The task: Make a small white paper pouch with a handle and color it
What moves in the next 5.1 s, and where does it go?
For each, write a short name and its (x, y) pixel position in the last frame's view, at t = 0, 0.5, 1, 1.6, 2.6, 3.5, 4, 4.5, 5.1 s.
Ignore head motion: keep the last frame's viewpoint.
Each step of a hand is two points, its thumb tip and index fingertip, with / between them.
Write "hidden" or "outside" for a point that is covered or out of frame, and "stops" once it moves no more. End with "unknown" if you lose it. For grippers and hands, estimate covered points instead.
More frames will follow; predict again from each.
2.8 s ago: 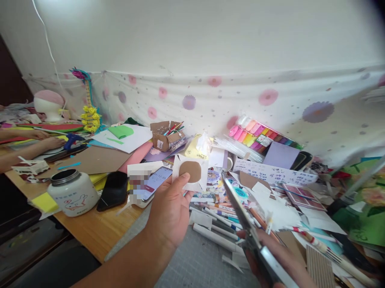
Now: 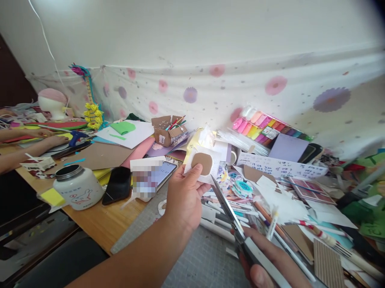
white paper with brown cardboard oval: (202, 164) (202, 163) (199, 165) (207, 212) (215, 224) (211, 221) (212, 214) (201, 198) (196, 200)
large silver scissors: hidden (240, 232) (277, 242) (314, 252) outside stops
blue hot glue gun: outside outside outside outside outside outside outside outside (260, 238)
white marker pen: (273, 224) (273, 224) (273, 224) (273, 224) outside (282, 274) stops
left hand: (202, 163)/(199, 160) (202, 162)/(197, 160) (198, 166)/(194, 163) (207, 209)/(205, 205) (216, 222)/(213, 216) (215, 218)/(210, 209) (216, 214)/(209, 202) (201, 194)/(198, 190) (197, 196)/(199, 189)

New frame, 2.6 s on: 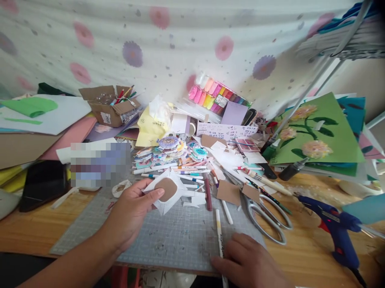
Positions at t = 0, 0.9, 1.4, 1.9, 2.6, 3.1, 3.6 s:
white paper with brown cardboard oval: (165, 190) (161, 188) (162, 183) (146, 172) (146, 175) (149, 178) (147, 176)
blue hot glue gun: (334, 224) (334, 224) (336, 220) (283, 208) (199, 189) stops
white marker pen: (220, 244) (222, 206) stops
left hand: (166, 188)/(165, 184) (163, 185)/(161, 179) (164, 182)/(160, 173) (144, 168)/(143, 165) (145, 171)/(149, 165) (147, 173)/(151, 168) (146, 172)/(148, 165)
right hand: (221, 278)/(220, 269) (251, 189)/(246, 181) (334, 229)/(350, 236) unknown

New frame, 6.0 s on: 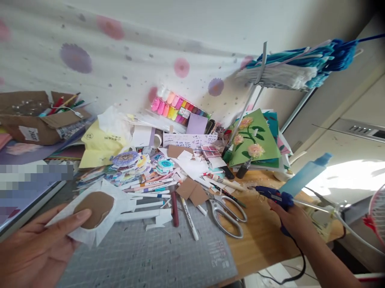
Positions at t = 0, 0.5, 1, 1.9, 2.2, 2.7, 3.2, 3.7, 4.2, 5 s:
white paper with brown cardboard oval: hidden hidden (92, 221) (110, 237) (112, 235) (113, 234) (115, 235) (119, 231) (107, 224) (103, 221)
blue hot glue gun: (278, 198) (272, 200) (236, 204) stops
right hand: (268, 198)/(271, 207) (264, 201)/(266, 203) (212, 251)/(205, 253) (138, 222)/(129, 229) (136, 219)/(130, 226) (144, 202)/(144, 197) (128, 220)/(133, 200) (119, 237)/(128, 199) (137, 229)/(123, 232) (124, 247)/(103, 239)

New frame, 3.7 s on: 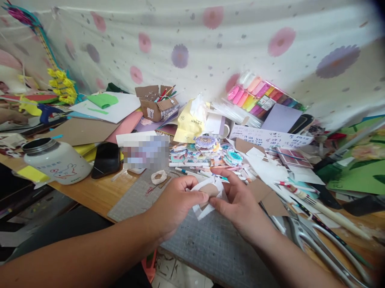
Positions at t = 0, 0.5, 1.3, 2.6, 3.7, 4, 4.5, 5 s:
white paper with brown cardboard oval: (208, 195) (201, 185) (198, 181) (202, 181) (207, 188) (206, 185) stops
left hand: (208, 196)/(206, 196) (204, 183)/(202, 178) (200, 180)/(199, 175) (204, 182)/(204, 179) (209, 188)/(208, 188) (207, 185)/(204, 188) (208, 187)/(203, 192) (210, 186)/(209, 188)
right hand: (209, 200)/(212, 172) (222, 201)/(216, 198) (209, 210)/(199, 195) (215, 199)/(217, 179) (218, 195)/(215, 198) (219, 195)/(223, 189) (221, 191)/(228, 182) (215, 185)/(214, 186)

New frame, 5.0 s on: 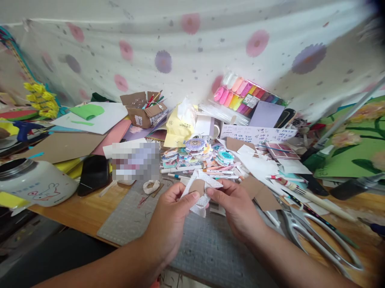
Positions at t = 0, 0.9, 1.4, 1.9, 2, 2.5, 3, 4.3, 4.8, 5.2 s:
white paper with brown cardboard oval: (198, 190) (195, 190) (193, 190) (187, 186) (186, 186) (197, 194) (197, 194) (194, 191) stops
blue hot glue gun: (378, 230) (378, 230) (378, 230) (378, 230) (378, 230) (378, 230) (378, 230) (378, 230) (378, 230) (291, 214)
left hand: (201, 191)/(201, 192) (201, 196)/(201, 189) (199, 195)/(199, 192) (194, 190)/(194, 184) (194, 190)/(194, 183) (203, 199)/(202, 196) (202, 200)/(200, 198) (193, 186)/(184, 201) (195, 187)/(188, 200) (190, 189)/(185, 203)
right hand: (206, 189)/(206, 190) (216, 182)/(211, 186) (212, 195)/(204, 192) (196, 213)/(194, 188) (196, 214)/(193, 188) (211, 184)/(214, 201) (209, 188)/(210, 201) (248, 195)/(240, 184) unknown

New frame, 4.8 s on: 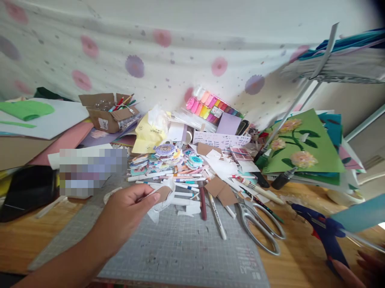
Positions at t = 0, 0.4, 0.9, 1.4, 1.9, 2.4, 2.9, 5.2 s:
white paper with brown cardboard oval: (162, 195) (160, 195) (145, 191) (151, 195) (152, 195) stops
blue hot glue gun: (322, 226) (253, 214) (193, 204) (193, 213) (197, 209) (195, 213) (196, 213) (325, 233)
left hand: (160, 193)/(153, 207) (155, 196)/(149, 210) (142, 191)/(142, 200) (148, 197)/(147, 206) (150, 194)/(144, 207) (150, 194)/(143, 208) (149, 196)/(143, 211) (153, 191)/(147, 207)

